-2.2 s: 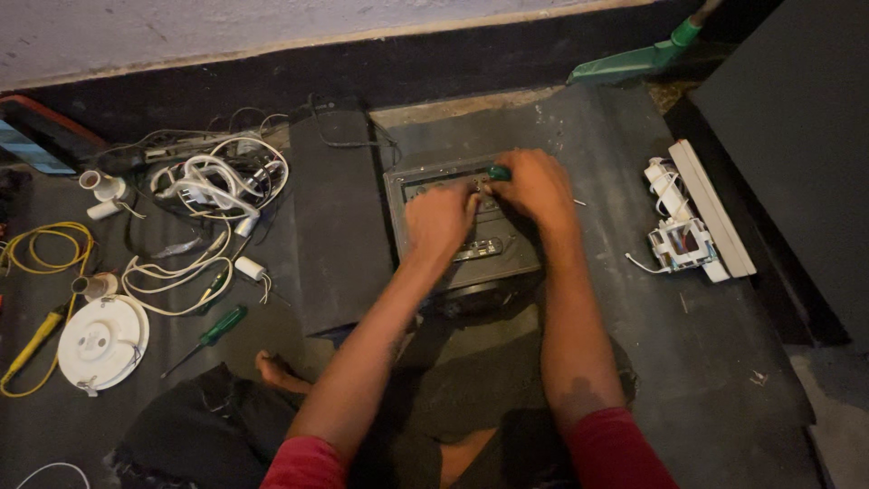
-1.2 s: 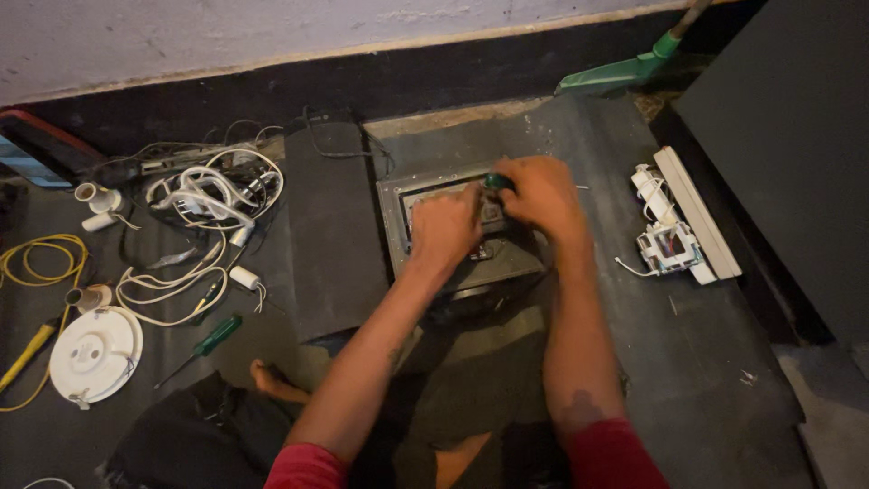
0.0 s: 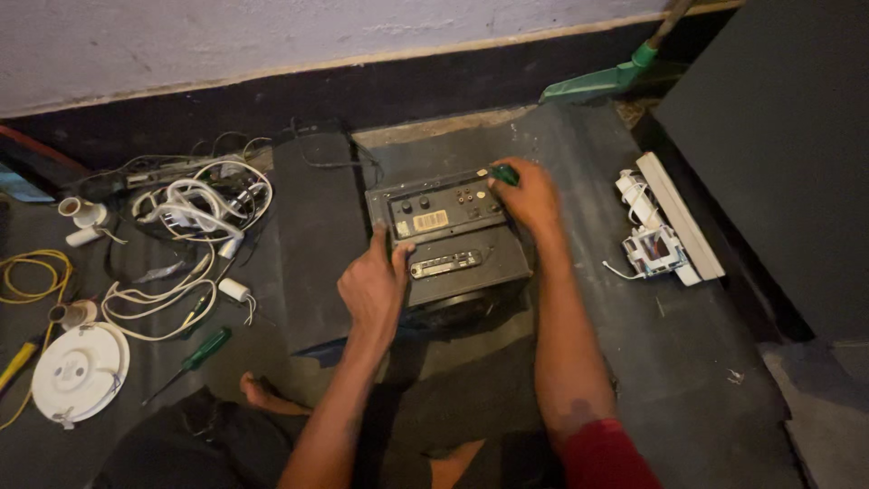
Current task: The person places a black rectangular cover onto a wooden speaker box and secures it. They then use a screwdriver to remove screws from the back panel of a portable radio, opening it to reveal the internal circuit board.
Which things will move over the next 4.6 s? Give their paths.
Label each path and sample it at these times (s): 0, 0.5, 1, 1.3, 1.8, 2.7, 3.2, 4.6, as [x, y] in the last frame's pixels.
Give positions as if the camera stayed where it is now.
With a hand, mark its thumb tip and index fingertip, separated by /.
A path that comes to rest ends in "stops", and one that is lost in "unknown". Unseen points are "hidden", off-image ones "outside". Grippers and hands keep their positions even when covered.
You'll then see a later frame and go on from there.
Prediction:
green-handled screwdriver: [505, 175] [510, 171] [526, 162] [525, 159] [536, 149] [524, 151] [532, 161] [532, 189]
black control panel with green circuit board: [443, 209] [447, 205] [451, 193] [448, 200] [454, 176] [462, 173] [469, 188] [456, 179]
left hand: [408, 243]/[377, 225] [401, 233]/[380, 226] [400, 225]/[386, 212] [390, 235]/[381, 228] [396, 214]/[386, 199] [406, 206]/[398, 193] [419, 215]/[397, 196] [407, 173]/[381, 170]
right hand: [486, 182]/[494, 164] [491, 175]/[498, 163] [495, 166]/[501, 153] [493, 167]/[497, 152] [505, 156]/[509, 137] [513, 162]/[513, 141] [515, 171]/[508, 157] [521, 158]/[505, 162]

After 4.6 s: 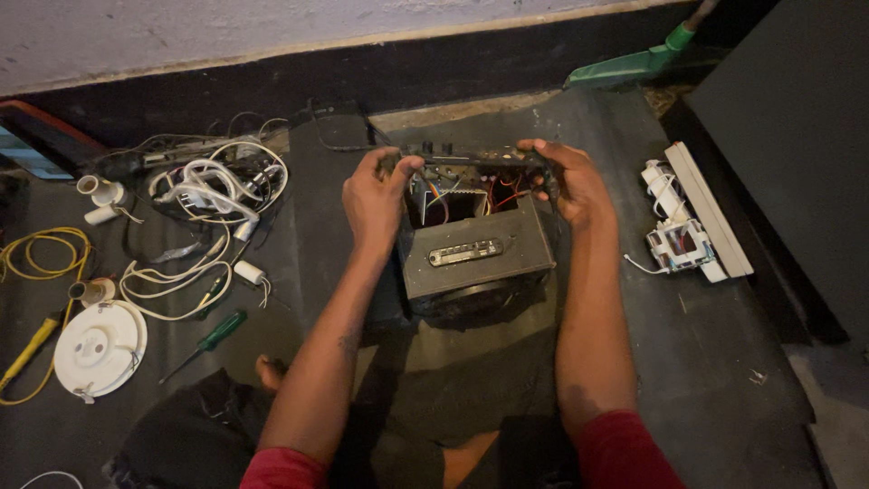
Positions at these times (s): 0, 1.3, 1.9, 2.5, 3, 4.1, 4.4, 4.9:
green-handled screwdriver: [550, 177] [567, 180] [550, 206] [539, 196] [527, 195] [535, 212] [543, 188] [495, 171]
black control panel with green circuit board: [471, 164] [476, 197] [460, 203] [471, 219] [468, 225] stops
left hand: [421, 156]/[394, 153] [426, 238]/[410, 235] [398, 223]/[401, 213] [399, 233]/[409, 220] [417, 246]/[420, 230] [429, 252]/[426, 231] [429, 253]/[424, 231] [419, 253]/[424, 225]
right hand: [540, 143]/[523, 147] [542, 209]/[555, 180] [528, 232]/[531, 216] [527, 215]/[523, 210] [523, 213]/[513, 201] [535, 227]/[512, 205] [530, 197]/[519, 177] [484, 158]/[504, 96]

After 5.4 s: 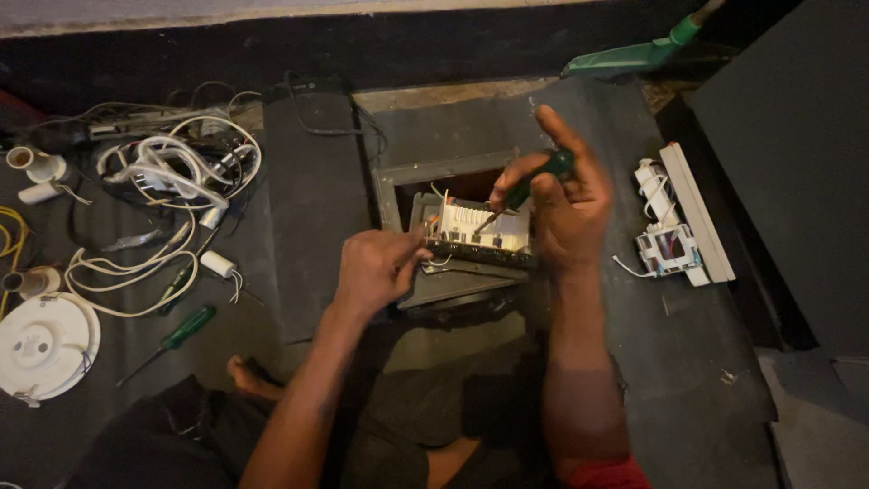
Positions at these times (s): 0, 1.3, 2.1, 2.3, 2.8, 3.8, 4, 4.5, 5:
green-handled screwdriver: [520, 192] [500, 184] [498, 188] [497, 188] [498, 190] [559, 168] [569, 173] [390, 239] [364, 244]
black control panel with green circuit board: [478, 236] [474, 240] [473, 239] [472, 237] [475, 238] [471, 204] [464, 182] [469, 176] [469, 176]
bunch of small screws: hidden hidden hidden hidden hidden [457, 256] [449, 242] [360, 250] [302, 271]
left hand: [424, 252]/[430, 223] [459, 272]/[461, 246] [458, 269]/[458, 244] [459, 268]/[459, 242] [461, 270]/[460, 244] [432, 236]/[452, 219] [412, 224]/[449, 191] [328, 240]/[353, 202] [291, 258]/[293, 231]
right hand: [539, 184]/[543, 116] [519, 150]/[487, 131] [515, 170]/[488, 147] [511, 174]/[487, 142] [508, 178]/[487, 151] [585, 165]/[568, 127] [595, 179]/[569, 133] [367, 251]/[365, 211] [347, 257]/[344, 240]

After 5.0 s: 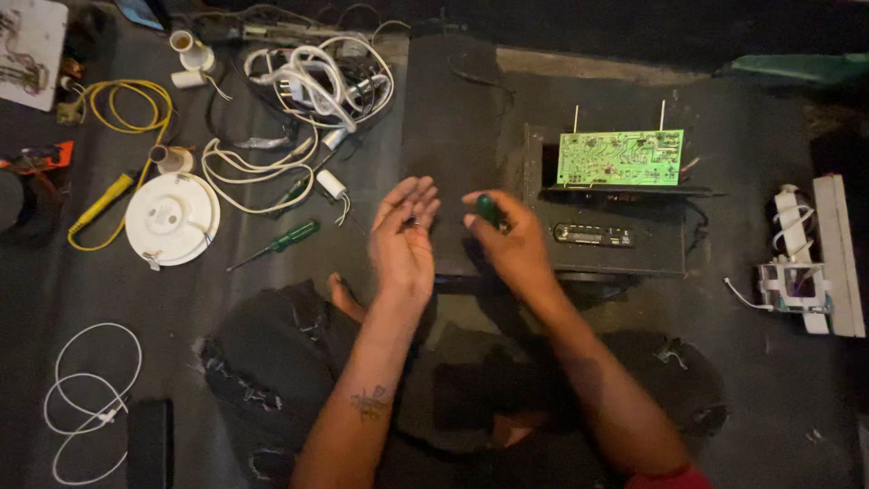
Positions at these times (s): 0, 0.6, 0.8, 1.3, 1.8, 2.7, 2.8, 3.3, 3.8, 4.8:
bunch of small screws: [411, 221] hidden hidden hidden hidden hidden hidden hidden [427, 205] [429, 200]
left hand: [406, 206]/[412, 180] [444, 215]/[453, 188] [467, 221]/[464, 179] [482, 227]/[461, 161] [477, 234]/[446, 157] [430, 228]/[446, 207] [433, 227]/[444, 210] [440, 221]/[446, 212] [419, 205]/[423, 191] [424, 197]/[421, 186]
right hand: [466, 220]/[466, 201] [467, 224]/[471, 186] [482, 219]/[486, 184] [484, 218]/[486, 183] [484, 219]/[484, 185] [479, 220]/[478, 186] [478, 220]/[477, 187] [477, 221]/[476, 189] [476, 221]/[477, 187] [466, 219]/[468, 198]

